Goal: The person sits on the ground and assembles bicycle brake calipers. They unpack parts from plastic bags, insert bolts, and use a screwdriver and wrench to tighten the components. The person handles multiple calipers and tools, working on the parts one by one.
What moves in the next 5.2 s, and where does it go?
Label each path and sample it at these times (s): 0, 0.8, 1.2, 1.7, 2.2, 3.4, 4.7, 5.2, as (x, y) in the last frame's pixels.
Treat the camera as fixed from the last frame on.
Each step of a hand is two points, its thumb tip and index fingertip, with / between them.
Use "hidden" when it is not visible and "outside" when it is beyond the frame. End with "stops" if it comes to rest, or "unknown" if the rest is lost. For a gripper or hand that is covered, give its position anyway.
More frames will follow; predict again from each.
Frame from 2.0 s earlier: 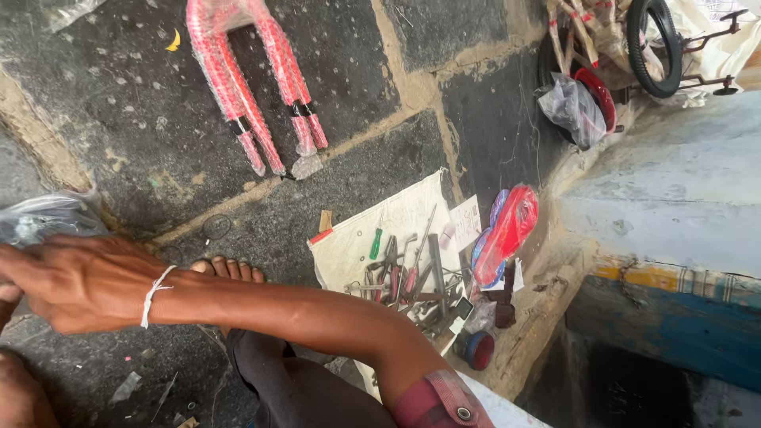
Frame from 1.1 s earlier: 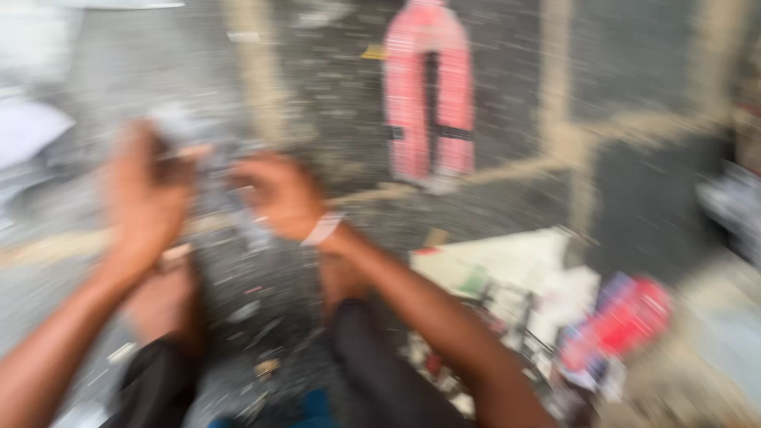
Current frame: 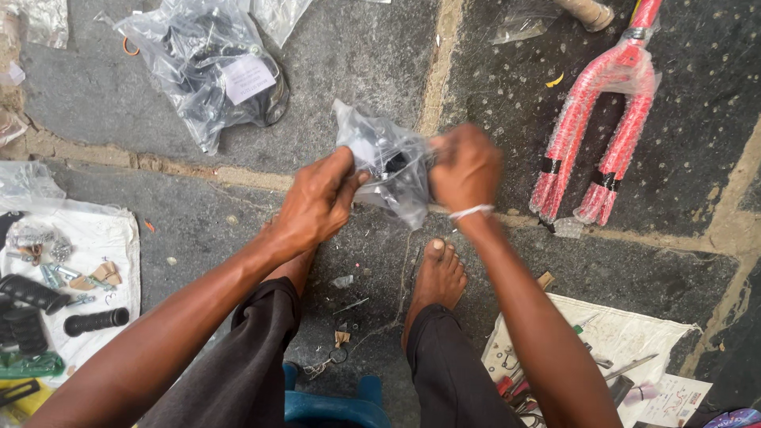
clear plastic parts bag: (386, 160) (356, 157) (374, 145) (363, 174) (379, 133) hidden hidden hidden
clear plastic parts bag: (220, 71) (220, 71) (220, 71) (220, 71) (220, 71) (231, 74) (389, 196) (394, 226)
silver and black caliper with coiled cable: (390, 160) (365, 168) (370, 157) (376, 171) (376, 140) (454, 85) stops
left hand: (360, 171)/(349, 179) (283, 108)/(269, 104) (334, 146)/(334, 122) (295, 99)/(292, 104) (332, 128)/(328, 131) (212, 74)/(134, 47) (366, 216)/(350, 220) (373, 222)/(361, 225)
right hand: (443, 136)/(450, 147) (391, 205)/(403, 201) (380, 212)/(395, 197) (414, 236)/(419, 237) (446, 161)/(427, 163) (385, 234)/(389, 216) (385, 211)/(386, 205) (413, 212)/(410, 208)

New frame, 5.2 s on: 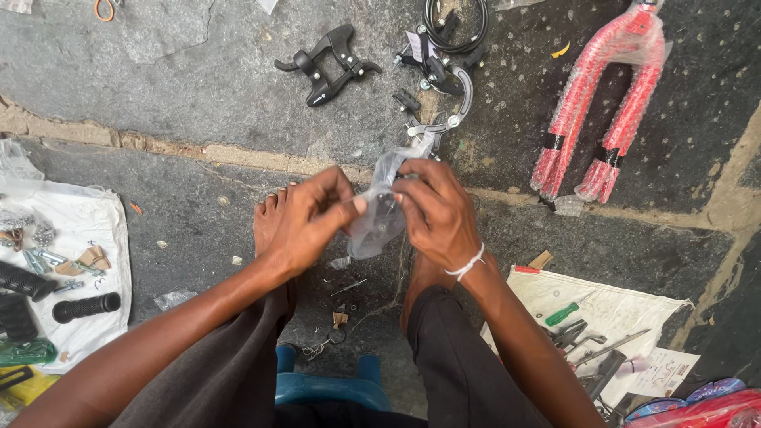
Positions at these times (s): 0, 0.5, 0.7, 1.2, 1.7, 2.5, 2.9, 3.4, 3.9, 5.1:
clear plastic parts bag: (380, 204) (388, 205) (378, 202) (380, 205) (374, 164) (364, 137) (488, 160) hidden hidden hidden
black brake caliper: hidden hidden hidden hidden hidden hidden hidden (449, 128) (437, 101) hidden
left hand: (361, 201)/(349, 204) (387, 221)/(401, 205) (354, 208)/(363, 202) (343, 220)/(345, 214) (324, 190)/(313, 125) (347, 167)/(354, 108) (383, 113)/(393, 80) (308, 164)/(297, 137) (385, 144)/(408, 129) unknown
right hand: (401, 191)/(399, 187) (410, 218)/(407, 214) (419, 231)/(416, 229) (413, 243)/(419, 231) (395, 226)/(405, 219) (425, 197)/(422, 187) (434, 225)/(427, 223) (452, 232)/(443, 231) (475, 298)/(472, 295) outside

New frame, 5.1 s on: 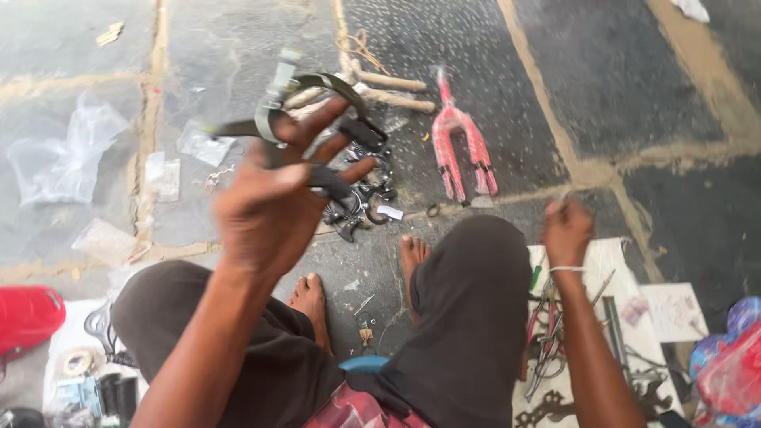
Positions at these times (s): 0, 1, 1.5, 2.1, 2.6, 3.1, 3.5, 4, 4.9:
black brake caliper: (303, 125) (300, 168) (257, 130) (267, 138) (269, 154) (264, 168) (264, 170) (256, 171) (284, 160)
small steel wrench: (564, 200) (382, 101) (342, 153) (333, 153) (330, 163) (322, 176) (311, 198) (336, 166) (342, 127)
left hand: (298, 175)/(297, 140) (189, 125)/(327, 138) (159, 114)/(269, 100) (234, 151)/(301, 134) (184, 126)/(276, 133) (175, 148)/(272, 154) (170, 150)/(265, 158) (155, 155)/(260, 157) (255, 200)/(305, 182)
right hand: (547, 210)/(545, 211) (366, 92)/(346, 115) (342, 148)/(333, 149) (337, 173)/(328, 170) (323, 173)/(349, 161) (302, 173)/(317, 164) (320, 180)/(293, 176) (301, 185)/(303, 163) (332, 144)/(326, 142)

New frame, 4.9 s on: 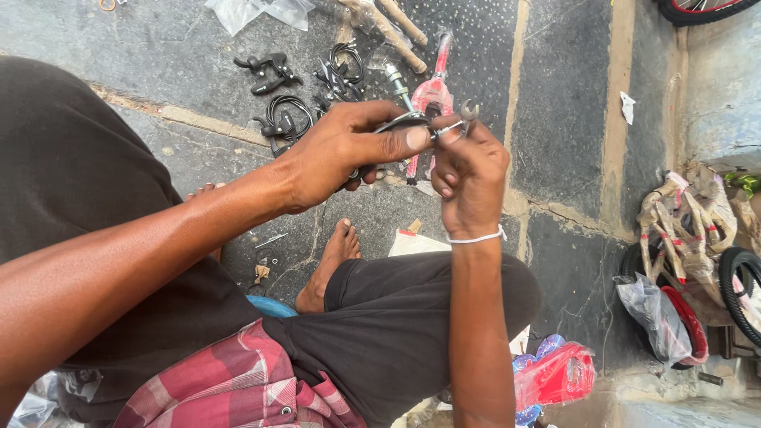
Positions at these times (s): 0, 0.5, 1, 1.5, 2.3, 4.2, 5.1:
black brake caliper: (402, 117) (405, 90) (406, 85) (411, 98) (411, 147) (268, 128) (341, 234)
small steel wrench: (467, 119) (443, 181) (445, 138) (425, 158) (487, 143) hidden hidden
red-handled screwdriver: hidden hidden hidden hidden hidden (479, 300) (541, 267)
left hand: (417, 136)/(414, 146) (420, 123)/(415, 108) (416, 123)/(416, 101) (419, 140)/(424, 95) (428, 204)/(419, 120) (237, 131)/(238, 145) (335, 225)/(343, 201)
right hand: (450, 128)/(442, 123) (458, 148)/(472, 116) (440, 142)/(438, 112) (420, 128)/(431, 120) (458, 127)/(459, 121) (417, 297)/(420, 302) (518, 286)/(529, 278)

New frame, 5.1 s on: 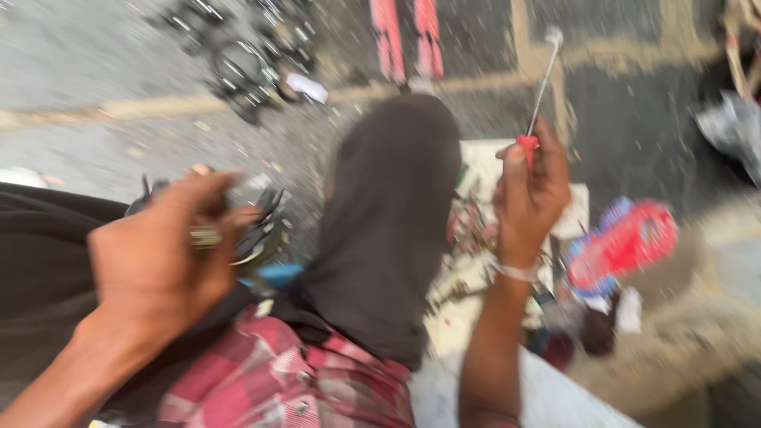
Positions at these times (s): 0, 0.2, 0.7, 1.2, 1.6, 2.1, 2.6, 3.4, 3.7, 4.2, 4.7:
black brake caliper: (250, 226) (233, 196) (169, 77) (212, 122) (213, 137) (258, 172) (251, 162) (236, 145) (251, 215) (232, 278) (205, 275)
red-handled screwdriver: (533, 125) (391, 166) (275, 35) (245, 49) (246, 56) (246, 90) (257, 95) (249, 148) (243, 206) (229, 388) (162, 387)
left hand: (237, 218)/(227, 187) (313, 198)/(334, 144) outside outside/(203, 26) outside/(208, 35) (235, 49)/(262, 91) (194, 28)/(235, 109) (121, 17)/(219, 67) (174, 166)/(234, 191) (157, 271)/(214, 284) (142, 266)/(191, 286)
right hand: (503, 170)/(516, 153) (397, 190)/(413, 158) (333, 87)/(339, 46) (306, 102)/(313, 50) (313, 112)/(313, 65) (286, 121)/(286, 72) (308, 110)/(311, 61) (271, 168)/(269, 121) (273, 210)/(277, 184) (325, 351)/(316, 315) (294, 348)/(293, 322)

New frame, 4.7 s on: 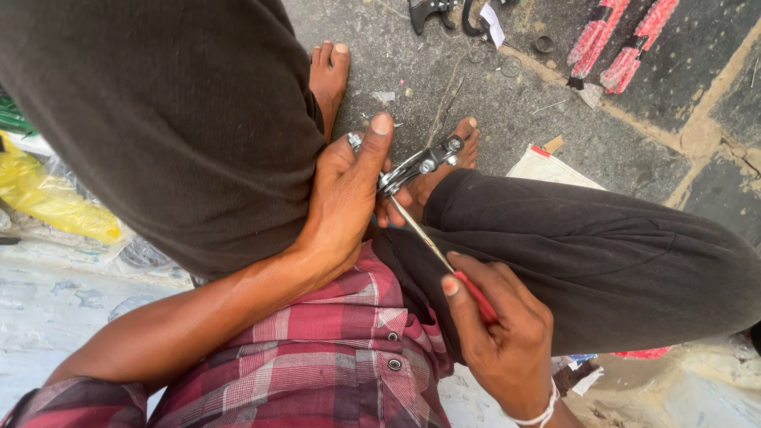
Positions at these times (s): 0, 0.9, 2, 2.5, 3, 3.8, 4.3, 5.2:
black brake caliper: (414, 166) (415, 171) (411, 158) (407, 150) (440, 87) (447, 109) (451, 107) (462, 125)
red-handled screwdriver: (446, 262) (421, 278) (410, 249) (416, 276) (531, 116) (523, 105) stops
left hand: (377, 123)/(387, 166) (386, 133)/(380, 161) (384, 131)/(365, 159) (379, 124)/(367, 147) (396, 57)/(400, 105) (467, 76)/(460, 51) (465, 73)/(471, 56) (467, 157)/(478, 89)
right hand: (450, 278)/(458, 256) (441, 288)/(425, 280) (414, 301)/(430, 276) (430, 293)/(416, 285) (530, 126)/(526, 130) (585, 182)/(580, 187) (492, 214)/(500, 212) (502, 167)/(486, 156)

